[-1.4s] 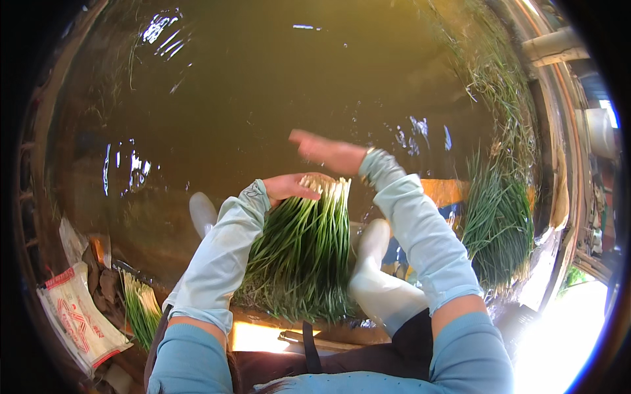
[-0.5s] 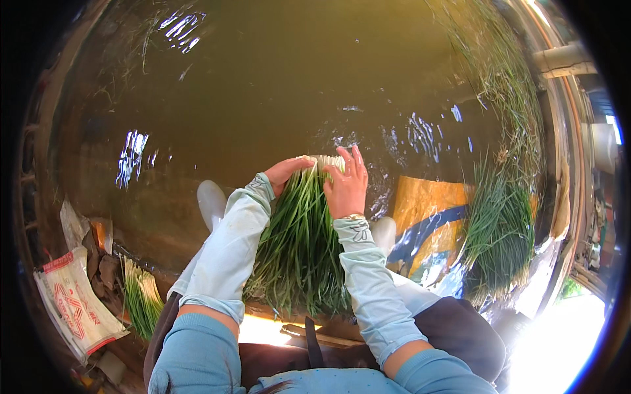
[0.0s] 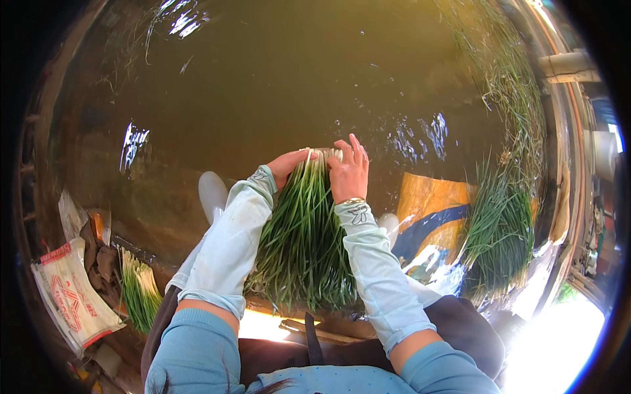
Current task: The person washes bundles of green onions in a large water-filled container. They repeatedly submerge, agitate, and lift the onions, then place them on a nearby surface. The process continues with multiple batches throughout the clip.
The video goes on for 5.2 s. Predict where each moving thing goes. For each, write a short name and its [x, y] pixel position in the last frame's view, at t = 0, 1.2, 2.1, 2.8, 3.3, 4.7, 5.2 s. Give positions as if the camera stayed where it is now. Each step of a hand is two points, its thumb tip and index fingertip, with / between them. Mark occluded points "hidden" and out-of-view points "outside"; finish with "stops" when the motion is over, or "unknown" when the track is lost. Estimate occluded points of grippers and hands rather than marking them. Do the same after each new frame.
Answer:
bundle of green onions: [304, 227] [314, 222] [311, 218] [311, 229] [295, 52] [185, 325] [202, 305]
left hand: [313, 153]/[322, 158] [315, 150]/[322, 151] [288, 144]/[295, 149] [311, 169]/[314, 174] outside [152, 301]/[161, 299] [168, 278]/[157, 269]
right hand: [337, 164]/[333, 159] [370, 118]/[372, 117] [369, 162]/[373, 153] [316, 172]/[325, 170] outside [164, 299]/[167, 288] [178, 272]/[196, 266]

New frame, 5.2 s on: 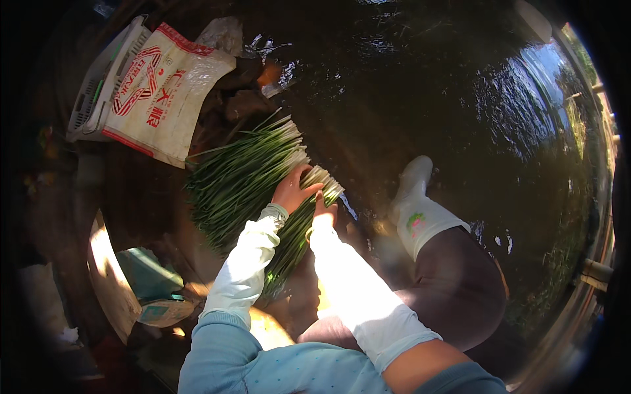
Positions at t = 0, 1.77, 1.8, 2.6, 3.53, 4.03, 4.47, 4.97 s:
bundle of green onions: [294, 231] [278, 233] stops
thin wooden board: [110, 281] [127, 256] [128, 254] [126, 270] [133, 333] [139, 349] stops
left hand: [319, 185]/[307, 168] [110, 313]/[110, 319] [111, 312]/[112, 318] [128, 336]/[136, 341] [148, 366]/[136, 362] [219, 298]/[216, 298] [332, 270]/[334, 259] [306, 233]/[308, 227]
right hand: [318, 189]/[327, 199] [344, 153]/[342, 161] [343, 153]/[340, 160] [283, 166]/[281, 171] [276, 140]/[268, 140] [446, 67]/[427, 54] unknown

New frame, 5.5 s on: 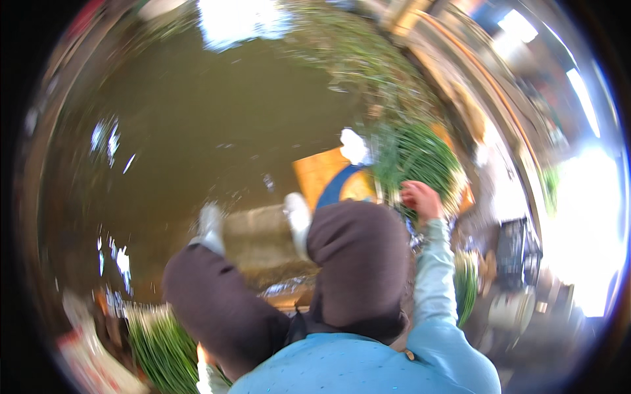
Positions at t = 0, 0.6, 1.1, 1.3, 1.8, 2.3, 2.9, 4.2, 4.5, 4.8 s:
bundle of green onions: hidden [386, 157] [381, 156] [378, 155] [356, 143] [316, 159] [288, 163] [268, 178] [264, 179] [260, 185]
left hand: [202, 335]/[202, 330] [120, 234]/[120, 228] [237, 158]/[240, 148] [277, 173]/[277, 167] [332, 175]/[333, 184] [310, 181]/[309, 185] [303, 189]/[310, 196] [272, 219]/[272, 224] [264, 221]/[264, 227] [265, 233]/[264, 234]
right hand: [410, 187]/[405, 184] [383, 195]/[403, 191] [373, 196]/[386, 195] [375, 193]/[381, 192] [349, 179]/[356, 174] [384, 194]/[384, 193] [317, 184]/[318, 188] [395, 184]/[403, 170] [454, 188]/[469, 179] [454, 187]/[461, 177]

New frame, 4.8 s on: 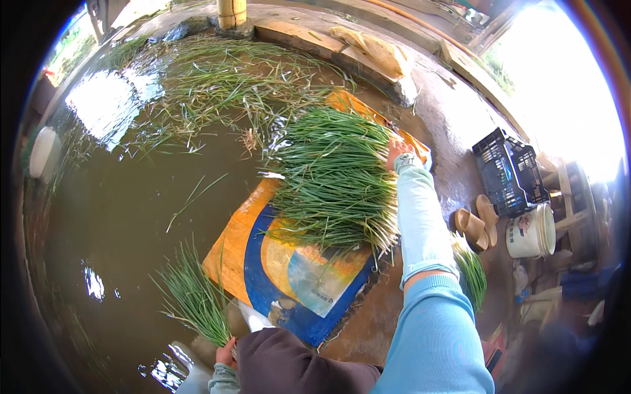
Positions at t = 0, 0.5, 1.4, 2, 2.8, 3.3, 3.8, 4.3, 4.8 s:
bundle of green onions: [197, 300] [203, 297] [203, 294] [178, 284] [227, 248] stops
left hand: [232, 338]/[233, 338] [238, 333]/[241, 334] [237, 330]/[240, 330] [188, 307]/[192, 307] [250, 289]/[256, 292] [250, 292]/[251, 302] stops
right hand: [390, 159]/[391, 140] [371, 182]/[377, 169] [372, 171]/[374, 161] [364, 166]/[375, 158] [258, 300]/[264, 271] [327, 169]/[320, 163] [293, 173]/[290, 172] [312, 178]/[308, 178] [314, 135]/[299, 128]

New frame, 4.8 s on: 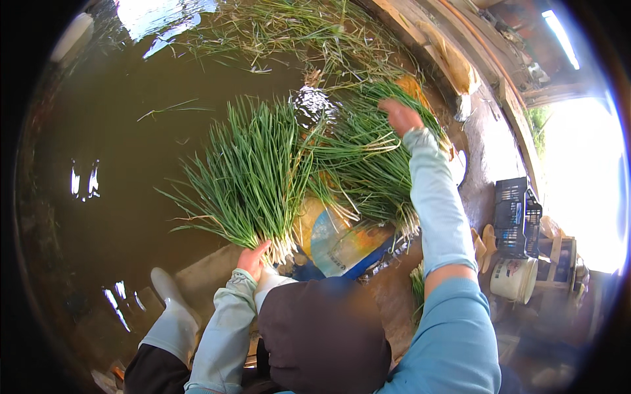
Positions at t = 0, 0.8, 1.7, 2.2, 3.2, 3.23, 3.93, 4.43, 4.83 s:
bundle of green onions: [254, 182] [254, 181] [255, 181] [264, 184] [220, 169] [216, 165] [163, 185] [168, 191] [167, 193]
left hand: [267, 241]/[265, 243] [265, 240]/[264, 245] [265, 240]/[265, 240] [263, 242]/[264, 240] [223, 204]/[241, 199] [214, 198]/[232, 193] [195, 225]/[201, 222] [189, 233]/[202, 227] [199, 232]/[208, 225]
right hand: [388, 108]/[378, 95] [369, 194]/[370, 192] [354, 204]/[362, 196] [325, 209]/[332, 206] [229, 196]/[247, 199] [220, 188]/[239, 191] [189, 210]/[198, 209] [199, 213]/[208, 214] [197, 227]/[212, 224]

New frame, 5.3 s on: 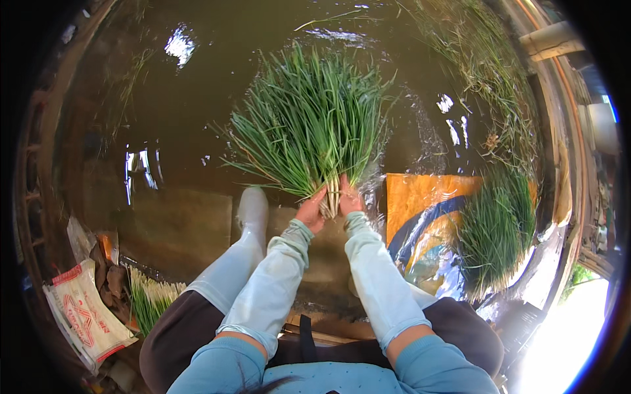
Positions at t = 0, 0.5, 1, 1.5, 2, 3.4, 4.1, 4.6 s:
bundle of green onions: [314, 126] [311, 132] [309, 130] [307, 131] [301, 131] [282, 120] [282, 132] [288, 133]
left hand: [322, 187]/[331, 184] [320, 201]/[324, 198] [310, 197]/[314, 199] [309, 202]/[315, 200] [309, 198]/[318, 197] [302, 173]/[326, 167] [294, 184]/[305, 183] [311, 197]/[315, 197]
right hand: [334, 189]/[339, 180] [322, 186]/[332, 192] [393, 159]/[387, 169] [321, 189]/[327, 189] [335, 183]/[337, 181] [300, 162]/[319, 165] [319, 168]/[327, 161] [318, 187]/[328, 178]

